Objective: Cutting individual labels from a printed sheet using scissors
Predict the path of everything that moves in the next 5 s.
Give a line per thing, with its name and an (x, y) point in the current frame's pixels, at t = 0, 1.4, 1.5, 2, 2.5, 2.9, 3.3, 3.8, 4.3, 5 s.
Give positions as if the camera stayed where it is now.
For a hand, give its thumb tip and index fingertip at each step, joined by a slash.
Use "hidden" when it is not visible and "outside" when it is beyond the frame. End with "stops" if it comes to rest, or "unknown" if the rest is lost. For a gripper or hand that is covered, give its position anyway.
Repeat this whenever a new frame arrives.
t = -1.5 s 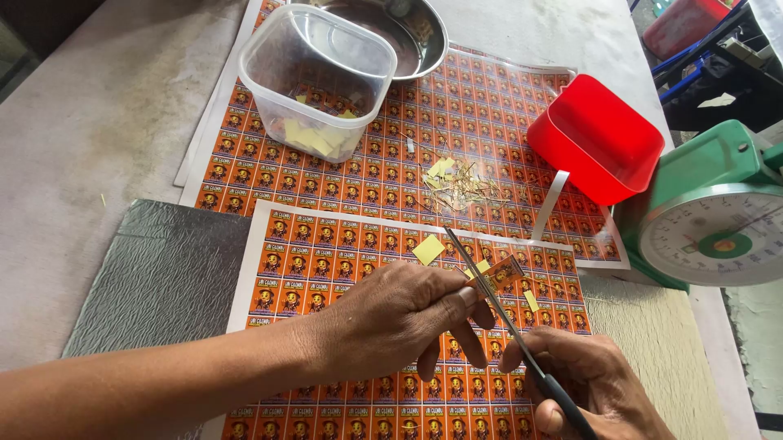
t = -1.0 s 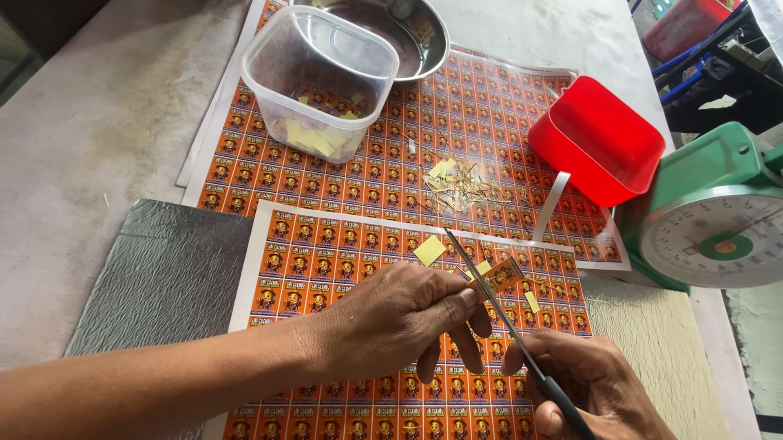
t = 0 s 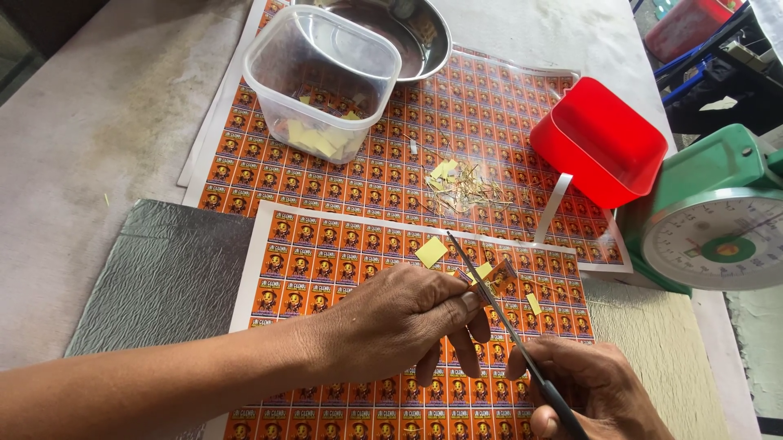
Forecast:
black-handled scissors: (520, 345) (539, 335) (540, 335) (533, 335) (531, 335) (526, 338) stops
orange label strip: (493, 276) (485, 258) (486, 261) (486, 275) (495, 260) (499, 267) (498, 267) (499, 268) (502, 273) (502, 274)
left hand: (484, 299)/(485, 348) (477, 282)/(470, 306) (478, 284)/(469, 306) (459, 287)/(471, 307) (483, 286)/(483, 296) (480, 292)/(479, 304) (482, 290)/(483, 305) (487, 292)/(485, 308) (491, 296)/(487, 323) (490, 301)/(488, 321)
right hand: (524, 409)/(511, 389) (562, 402)/(512, 358) (562, 400)/(510, 361) (555, 402)/(505, 361) (549, 400)/(504, 360) (545, 401)/(504, 369) stops

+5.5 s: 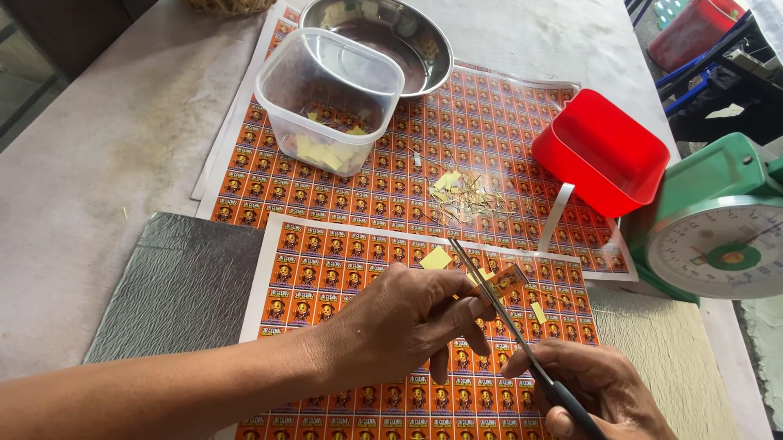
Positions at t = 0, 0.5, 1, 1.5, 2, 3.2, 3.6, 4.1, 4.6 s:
left hand: (486, 308)/(491, 328) (484, 310)/(490, 333) (487, 308)/(486, 345) (486, 307)/(485, 341) (484, 308)/(493, 336) (485, 309)/(491, 338) stops

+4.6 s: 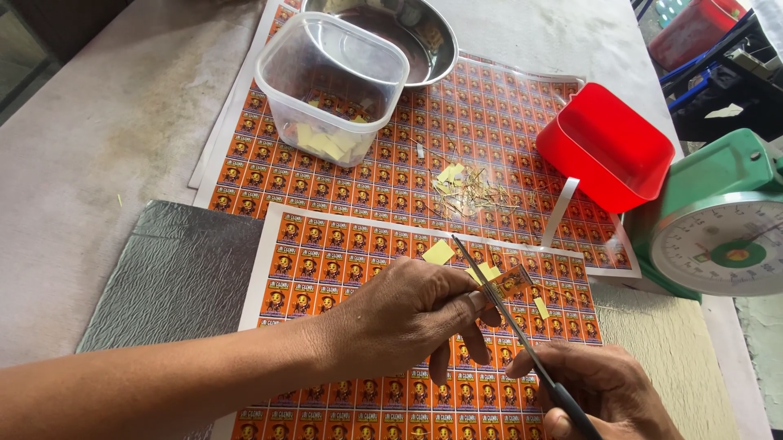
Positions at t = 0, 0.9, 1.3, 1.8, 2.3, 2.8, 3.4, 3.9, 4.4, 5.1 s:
black-handled scissors: (526, 346) (529, 345) (542, 339) (550, 331) (550, 332) (544, 335) (530, 343) (528, 343) (528, 344) (535, 339)
orange label strip: (505, 282) (481, 285) (492, 277) (490, 281) (439, 245) (477, 261) (483, 281) (485, 286) (485, 286) (491, 281)
left hand: (484, 302)/(492, 336) (486, 298)/(493, 326) (488, 291)/(480, 292) (473, 280)/(500, 283) (459, 251)/(439, 265) (470, 265)/(471, 279) (487, 281)/(471, 307) (493, 288)/(469, 313) (493, 291)/(474, 314) (491, 285)/(480, 307)
right hand: (543, 419)/(512, 380) (538, 413)/(515, 379) (565, 407)/(514, 367) (573, 396)/(519, 355) (570, 395)/(521, 354) (565, 402)/(516, 362) (544, 410)/(509, 371) (544, 411)/(508, 373) (546, 412)/(509, 375) (562, 417)/(509, 373)

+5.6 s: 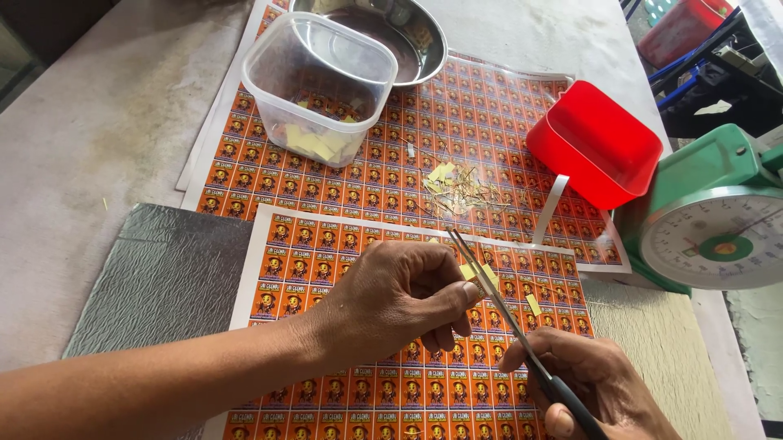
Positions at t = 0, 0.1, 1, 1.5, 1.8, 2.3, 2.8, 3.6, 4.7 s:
black-handled scissors: (522, 340) (522, 340) (519, 341) (519, 342) (519, 342) (520, 342) (520, 343) (520, 342) (583, 294)
left hand: (479, 291)/(465, 312) (482, 293)/(468, 313) (483, 294)/(467, 316) (482, 297)/(466, 318) (483, 298)/(466, 318) (484, 296)/(466, 318) (484, 296)/(469, 320) (486, 294)/(468, 319) (477, 312)/(488, 301)
right hand: (542, 411)/(502, 374) (543, 412)/(501, 373) (542, 418)/(499, 374) (539, 416)/(500, 374) (539, 415)/(500, 377) (539, 415)/(501, 375) (538, 413)/(503, 379) (529, 408)/(505, 379) (611, 340)/(543, 316)

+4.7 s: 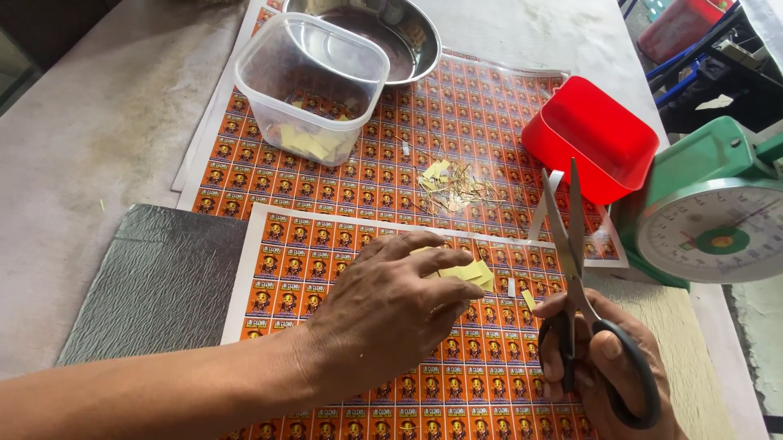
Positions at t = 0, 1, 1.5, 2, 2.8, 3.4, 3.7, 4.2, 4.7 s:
black-handled scissors: (575, 287) (574, 292) (555, 299) (559, 297) (563, 300) stops
bunch of cut yellow-backed labels: (471, 274) (445, 305) (445, 292) (437, 313) (434, 285) (435, 286) (429, 290) (414, 294) (414, 296)
left hand: (469, 307)/(481, 296) (463, 301)/(445, 291) (448, 326)/(465, 311) (425, 217)/(451, 205) (410, 285)/(409, 272) (414, 298)/(411, 280) (355, 279)/(466, 269) (411, 304)/(414, 292) (406, 300)/(404, 281)
right hand: (602, 332)/(537, 310) (607, 338)/(535, 316) (586, 356)/(520, 323) (591, 352)/(524, 320) (594, 354)/(528, 322) (589, 356)/(526, 323) stops

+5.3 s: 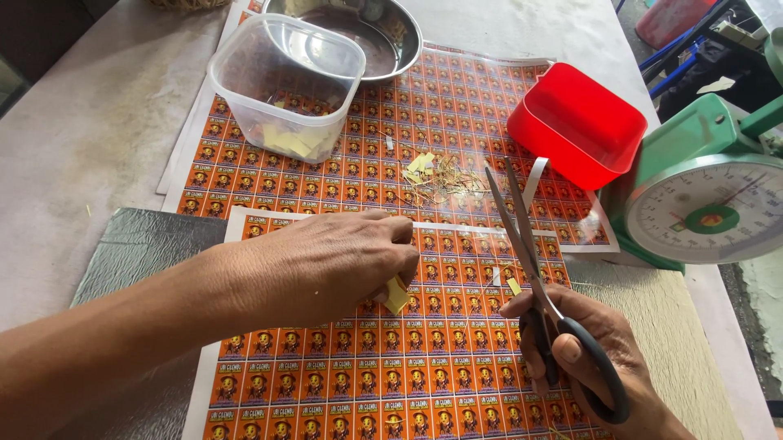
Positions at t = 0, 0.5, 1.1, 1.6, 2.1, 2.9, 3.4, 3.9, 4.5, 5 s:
black-handled scissors: (538, 288) (537, 289) (536, 287) (539, 284) (591, 253) (629, 258) (629, 257) (625, 257) (636, 257) (638, 254)
bunch of cut yellow-backed labels: (395, 295) (394, 307) (293, 76) (305, 102) stops
left hand: (379, 303)/(401, 284) (367, 296)/(398, 291) (273, 78)/(315, 41) (302, 64)/(332, 24) (445, 382)/(473, 298) (488, 269)/(477, 269) (496, 329)/(513, 335) (487, 287)/(491, 276) (484, 265)/(465, 216) (506, 258)/(523, 245)
right hand: (566, 342)/(505, 313) (561, 339)/(505, 311) (560, 340)/(505, 310) (567, 338)/(509, 312) (641, 277)/(554, 279) (683, 299)/(579, 283) (682, 299)/(579, 286) (676, 299)/(574, 285) (696, 298)/(593, 283) (697, 296)/(594, 280)

